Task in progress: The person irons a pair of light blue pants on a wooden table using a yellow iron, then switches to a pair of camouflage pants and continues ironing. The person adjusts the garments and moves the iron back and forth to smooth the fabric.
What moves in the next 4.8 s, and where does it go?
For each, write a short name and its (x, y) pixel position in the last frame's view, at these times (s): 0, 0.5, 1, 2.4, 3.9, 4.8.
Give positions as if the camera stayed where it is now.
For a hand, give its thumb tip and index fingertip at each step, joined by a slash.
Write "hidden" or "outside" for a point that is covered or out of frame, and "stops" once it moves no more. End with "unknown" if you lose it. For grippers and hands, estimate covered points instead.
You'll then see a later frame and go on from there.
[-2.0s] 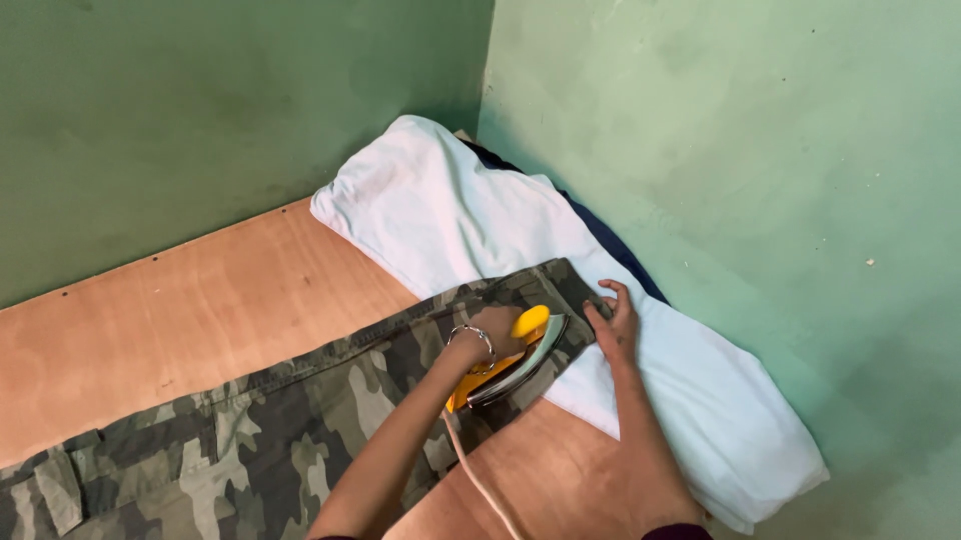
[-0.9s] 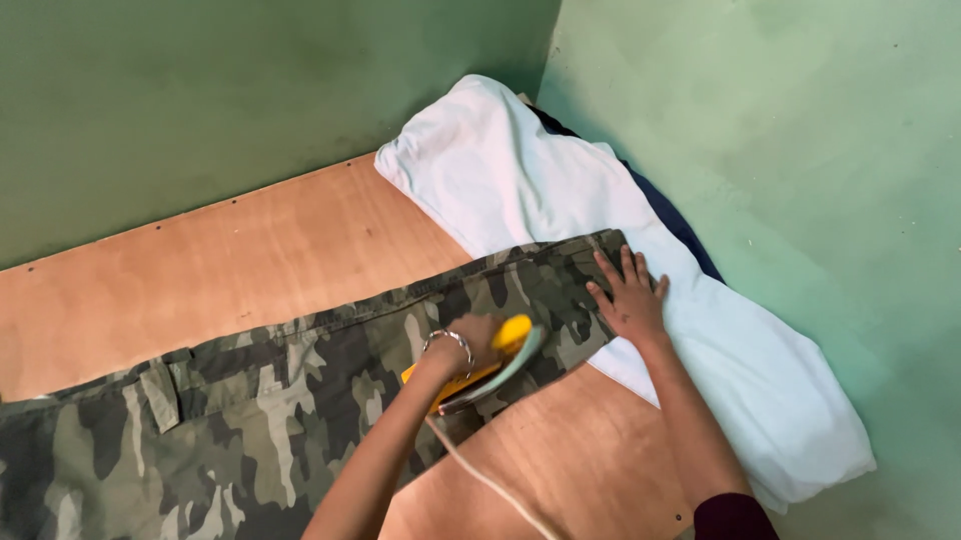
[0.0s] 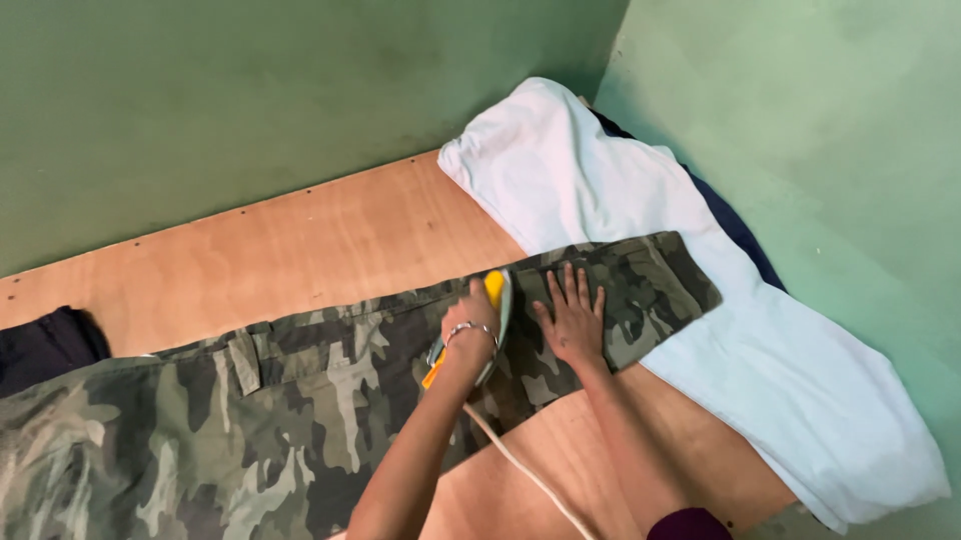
yellow clothes iron: (473, 327) (430, 375) (407, 375) (485, 400) (313, 355) (307, 413)
left hand: (483, 304)/(477, 296) (448, 350)/(433, 337) (426, 365)/(421, 338) (516, 401)/(515, 380) (304, 324)/(290, 324) (309, 379)/(286, 373)
right hand: (539, 304)/(551, 272) (495, 325)/(508, 292) (509, 328)/(520, 291) (569, 318)/(574, 280) (421, 370)/(434, 330) (422, 370)/(433, 329)

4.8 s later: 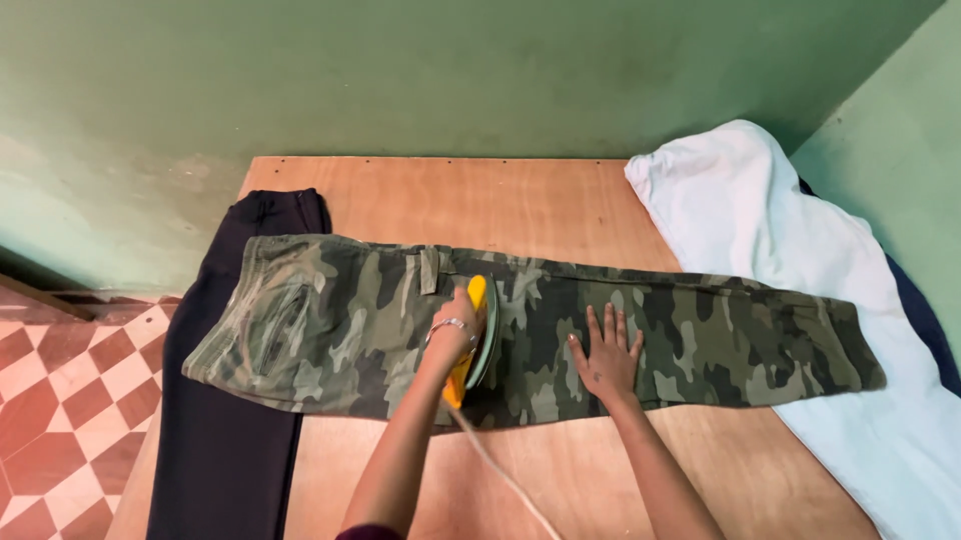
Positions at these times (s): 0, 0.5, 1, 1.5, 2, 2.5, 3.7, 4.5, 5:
yellow clothes iron: (470, 337) (531, 374) (534, 360) (473, 382) (429, 345) (377, 305) (342, 341) (295, 360) (397, 381)
left hand: (481, 310)/(462, 299) (568, 364)/(555, 338) (487, 323)/(474, 313) (393, 370)/(365, 347) (387, 363)/(346, 343) (388, 361)/(348, 340) (297, 361)/(256, 346) (276, 369)/(230, 365) (290, 359)/(240, 354)
right hand: (572, 339)/(592, 307) (598, 339)/(617, 317) (541, 322)/(533, 327) (452, 367)/(462, 369) (397, 329)/(416, 335) (345, 278)/(363, 286) (304, 331)/(320, 330) (249, 351)/(275, 354) (360, 376)/(382, 379)

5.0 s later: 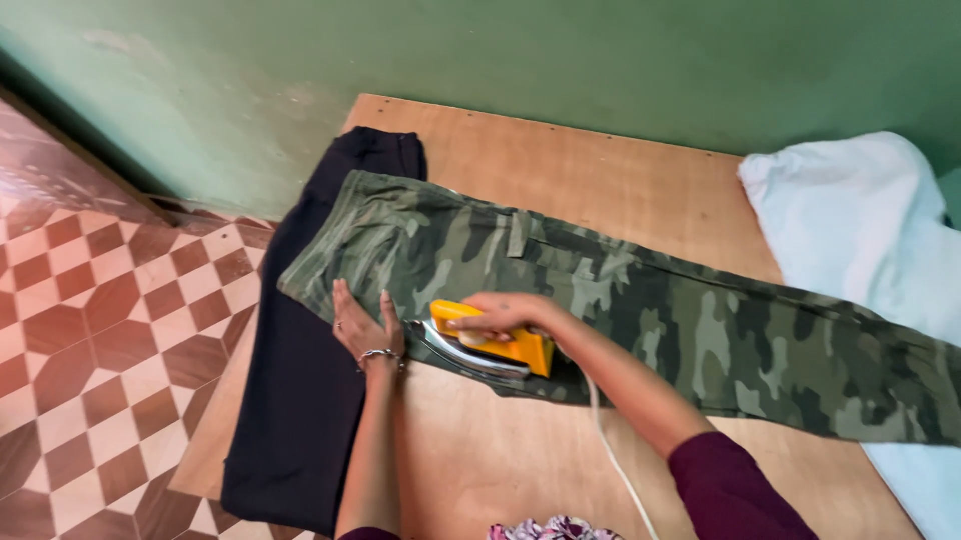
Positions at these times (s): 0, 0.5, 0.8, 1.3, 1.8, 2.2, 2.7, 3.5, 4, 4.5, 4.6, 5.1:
yellow clothes iron: (483, 341) (667, 405) (639, 393) (658, 347) (653, 344) (666, 348) (665, 346) (607, 357) (510, 342) (394, 427) (413, 397) (413, 397)
camouflage pants: (608, 320) (608, 320) (608, 320) (608, 320) (608, 320) (608, 320) (608, 320) (608, 320) (608, 320) (608, 320) (608, 320) (596, 337)
left hand: (384, 297)/(340, 282) (475, 334)/(474, 303) (563, 337)/(580, 298) (545, 331)/(547, 291) (599, 361)/(597, 334) (611, 341)/(604, 327) (691, 335)/(652, 289) (605, 340)/(605, 300) (486, 332)/(452, 302) (338, 422)/(284, 409) (366, 376)/(334, 345) (479, 235)/(486, 217)
right hand: (451, 328)/(468, 336) (641, 371)/(642, 378) (611, 357)/(615, 367) (636, 301)/(642, 322) (640, 297)/(651, 315) (673, 317)/(658, 320) (686, 367)/(694, 346) (659, 361)/(681, 336) (660, 360)/(686, 335) (658, 361)/(682, 334) (664, 354)/(688, 326) (761, 325)/(763, 299)

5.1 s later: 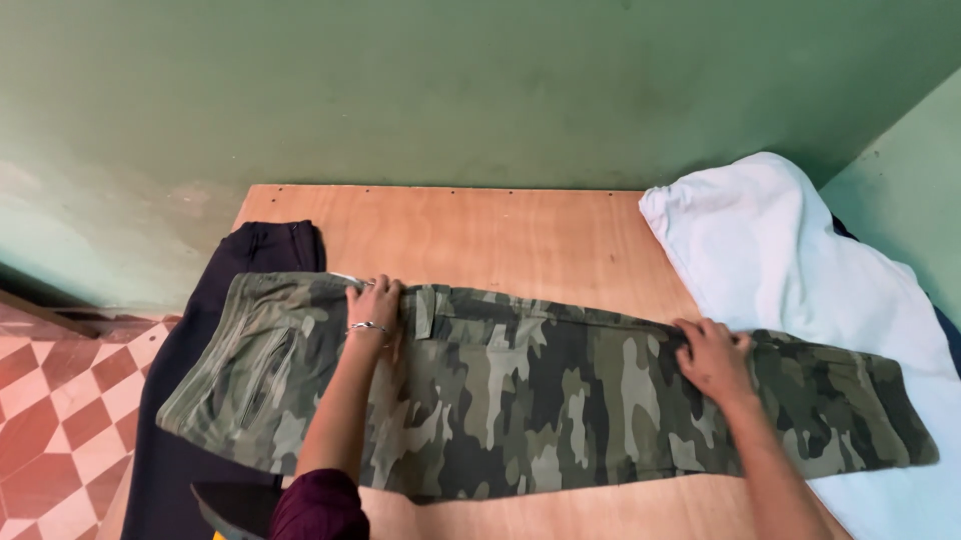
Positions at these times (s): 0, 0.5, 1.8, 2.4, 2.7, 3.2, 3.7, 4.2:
yellow clothes iron: (236, 513) (236, 513) outside (651, 438) (666, 399) (703, 399) (761, 407) (809, 423)
camouflage pants: (526, 390) (524, 369) (523, 386) (518, 393) (517, 394) (520, 395) (536, 385) (524, 386)
left hand: (388, 305)/(393, 285) (294, 273)/(302, 269) (406, 485)/(382, 446) (670, 412)/(676, 377) (675, 362)/(681, 333) (708, 366)/(706, 325) (743, 378)/(713, 355) (784, 404)/(759, 366)
right hand: (682, 349)/(679, 322) (840, 345)/(848, 344) (816, 374)/(882, 389) (924, 409)/(936, 415) (913, 424)/(936, 422) (923, 416)/(959, 429) (880, 367)/(916, 348) (888, 383)/(927, 409)

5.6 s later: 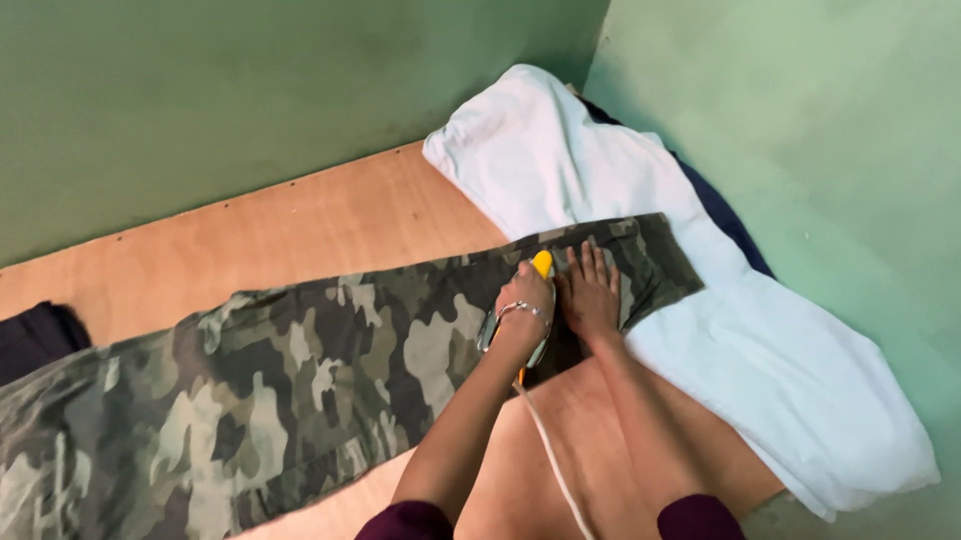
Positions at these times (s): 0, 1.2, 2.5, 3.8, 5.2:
yellow clothes iron: (521, 315) (465, 375) (401, 352) (397, 338) (362, 313)
left hand: (551, 278)/(530, 277) (506, 370)/(494, 355) (421, 302)/(401, 311) (341, 422)/(298, 393) (336, 427)/(299, 397)
right hand: (561, 279)/(572, 251) (569, 308)/(577, 273) (458, 327)/(471, 294) (383, 294)/(381, 277) (325, 270)/(349, 261)

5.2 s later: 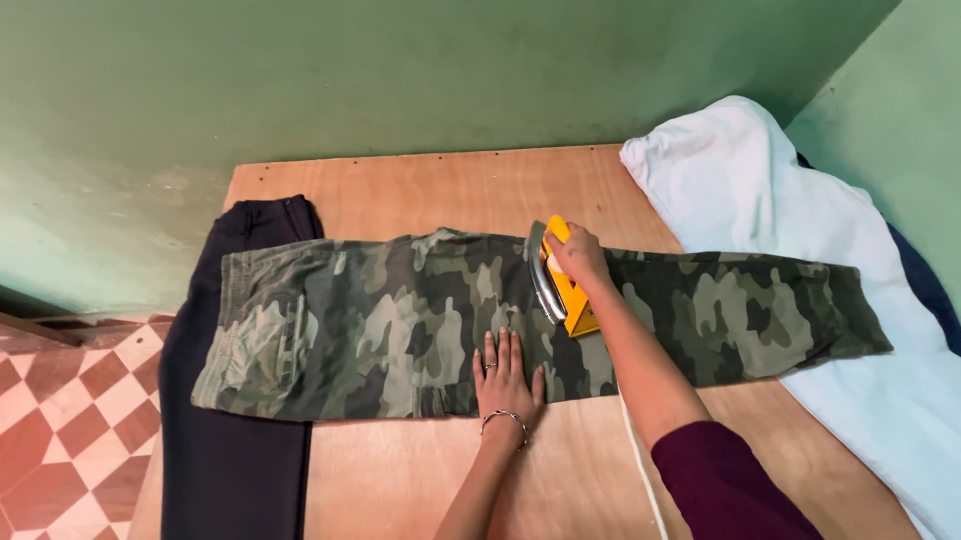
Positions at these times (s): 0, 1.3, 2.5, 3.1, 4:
yellow clothes iron: (563, 278) (551, 342) (501, 381) (521, 374) (486, 316)
left hand: (538, 368)/(510, 332) (501, 363)/(485, 338) (425, 377)/(424, 355) (437, 377)/(423, 355) (459, 379)/(431, 345)
right hand: (546, 231)/(562, 228) (525, 337)/(516, 331) (458, 378)/(452, 357) (485, 347)/(498, 328) (455, 298)/(461, 286)

